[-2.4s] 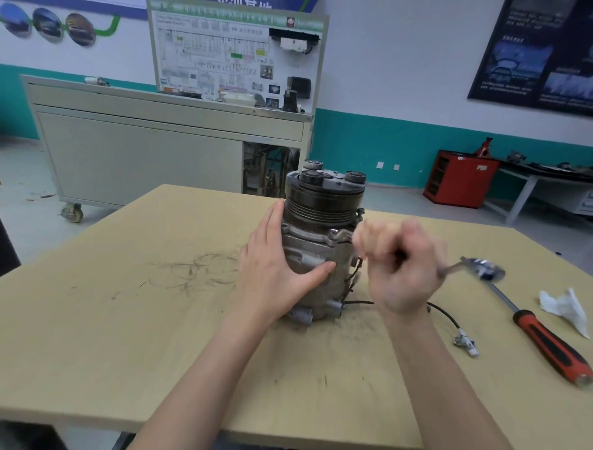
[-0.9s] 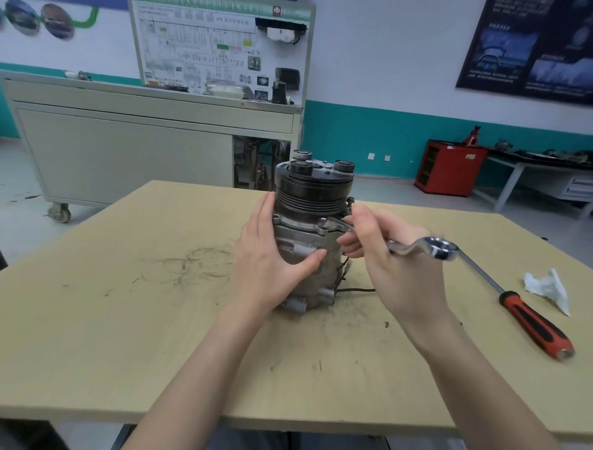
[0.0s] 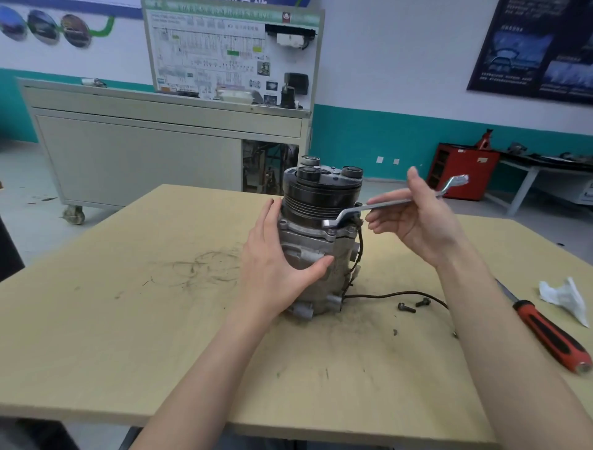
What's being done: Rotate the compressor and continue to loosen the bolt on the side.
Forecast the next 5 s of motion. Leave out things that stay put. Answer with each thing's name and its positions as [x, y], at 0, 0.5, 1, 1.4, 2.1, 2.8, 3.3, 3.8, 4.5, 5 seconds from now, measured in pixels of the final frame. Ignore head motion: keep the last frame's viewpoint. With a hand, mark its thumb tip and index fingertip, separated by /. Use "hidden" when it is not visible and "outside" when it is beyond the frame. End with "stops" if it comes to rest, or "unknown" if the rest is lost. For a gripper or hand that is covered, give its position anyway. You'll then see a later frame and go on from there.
silver offset ring wrench: [394, 202] [381, 254] [353, 259] [390, 238] [391, 230] [350, 264] [355, 265] [361, 266] [416, 195] [380, 259]
left hand: [331, 254]/[276, 196] [330, 251]/[277, 197] [328, 238]/[277, 197] [328, 254]/[277, 197] [327, 262]/[274, 196] [330, 261]/[278, 194] unknown
right hand: [404, 169]/[366, 203] [348, 218]/[357, 248] [334, 229]/[347, 255] [379, 233]/[362, 236] [347, 192]/[350, 237] [339, 233]/[337, 256] unknown

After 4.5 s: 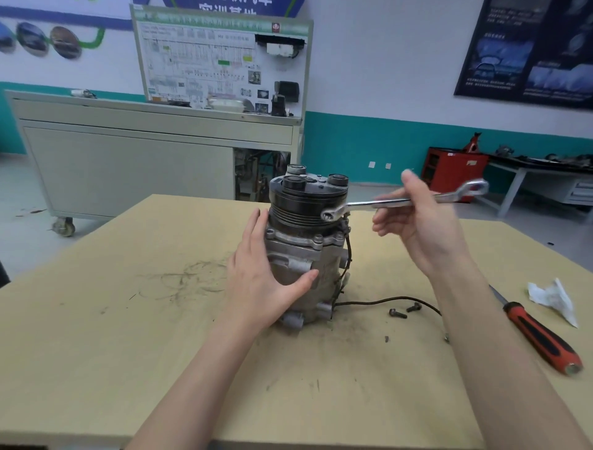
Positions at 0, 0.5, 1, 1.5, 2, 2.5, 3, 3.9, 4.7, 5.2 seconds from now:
silver offset ring wrench: [400, 202] [365, 267] [394, 236] [381, 204] [385, 244] [359, 267] [368, 220] [368, 273] [364, 220] [384, 251]
right hand: [396, 175]/[373, 202] [341, 233]/[341, 255] [373, 228]/[359, 230] [372, 183]/[364, 202] [341, 212]/[344, 244] [333, 242]/[337, 258] [362, 213]/[354, 213] [344, 247]/[346, 265] [363, 209]/[351, 216] [349, 227]/[350, 248]

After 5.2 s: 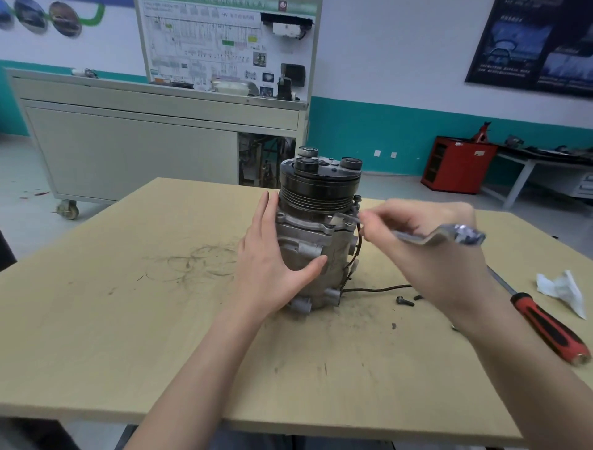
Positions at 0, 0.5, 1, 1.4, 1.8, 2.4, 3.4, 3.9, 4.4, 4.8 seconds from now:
silver offset ring wrench: [400, 236] [412, 217] [393, 195] [419, 225] [403, 244] [372, 201] [388, 207] [420, 202] [414, 237] [378, 197]
right hand: [365, 210]/[365, 233] [386, 211]/[375, 214] [395, 188]/[375, 190] [381, 200]/[376, 217] [365, 220]/[363, 236] [372, 195]/[356, 199] [370, 202]/[364, 203] [385, 184]/[368, 201] [368, 218]/[358, 227] [364, 186]/[359, 195]

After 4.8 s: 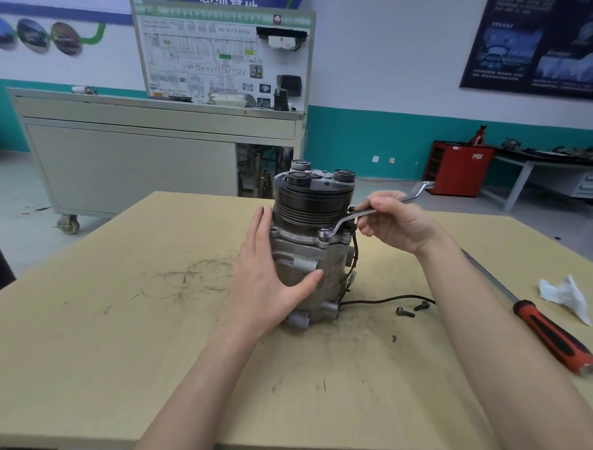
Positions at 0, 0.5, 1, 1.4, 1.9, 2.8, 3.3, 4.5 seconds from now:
silver offset ring wrench: [372, 210] [394, 253] [375, 215] [411, 227] [395, 261] [349, 269] [372, 208] [376, 265]
right hand: [358, 199]/[354, 208] [349, 230]/[352, 245] [367, 210]/[355, 216] [367, 211]/[358, 226] [353, 235]/[350, 250] [331, 248]/[335, 260] [358, 210]/[352, 209] [340, 246]/[337, 246]

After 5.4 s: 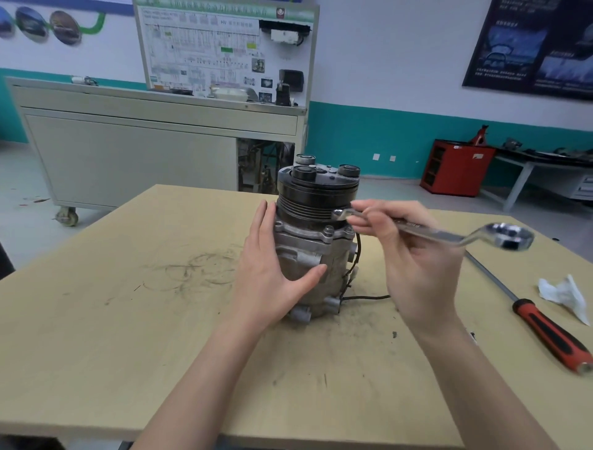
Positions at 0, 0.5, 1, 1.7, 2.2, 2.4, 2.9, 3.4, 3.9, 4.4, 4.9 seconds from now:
silver offset ring wrench: [415, 229] [384, 261] [395, 234] [379, 206] [397, 242] [400, 253] [372, 209] [409, 248] [389, 207] [410, 250] [409, 251]
right hand: [377, 207]/[361, 208] [347, 236]/[341, 229] [355, 214]/[348, 216] [374, 196]/[370, 196] [353, 222]/[342, 216] [366, 228]/[352, 222] [374, 198]/[360, 202] [374, 225]/[361, 224] [387, 193]/[371, 204] [375, 226]/[367, 225] [368, 231]/[360, 228]

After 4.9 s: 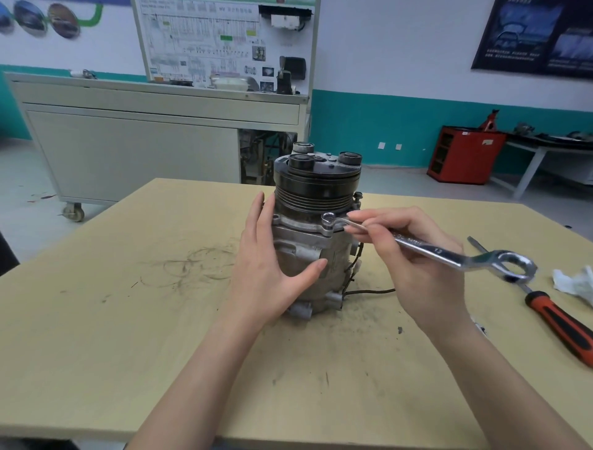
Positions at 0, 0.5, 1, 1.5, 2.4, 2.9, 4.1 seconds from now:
silver offset ring wrench: [415, 245] [397, 198] [422, 215] [422, 218] [420, 221] [432, 197] [422, 206]
right hand: [370, 224]/[361, 221] [391, 178]/[371, 191] [394, 192]/[376, 205] [390, 191]/[373, 202] [394, 204]/[379, 211] [393, 171]/[374, 181] [378, 187]/[363, 189]

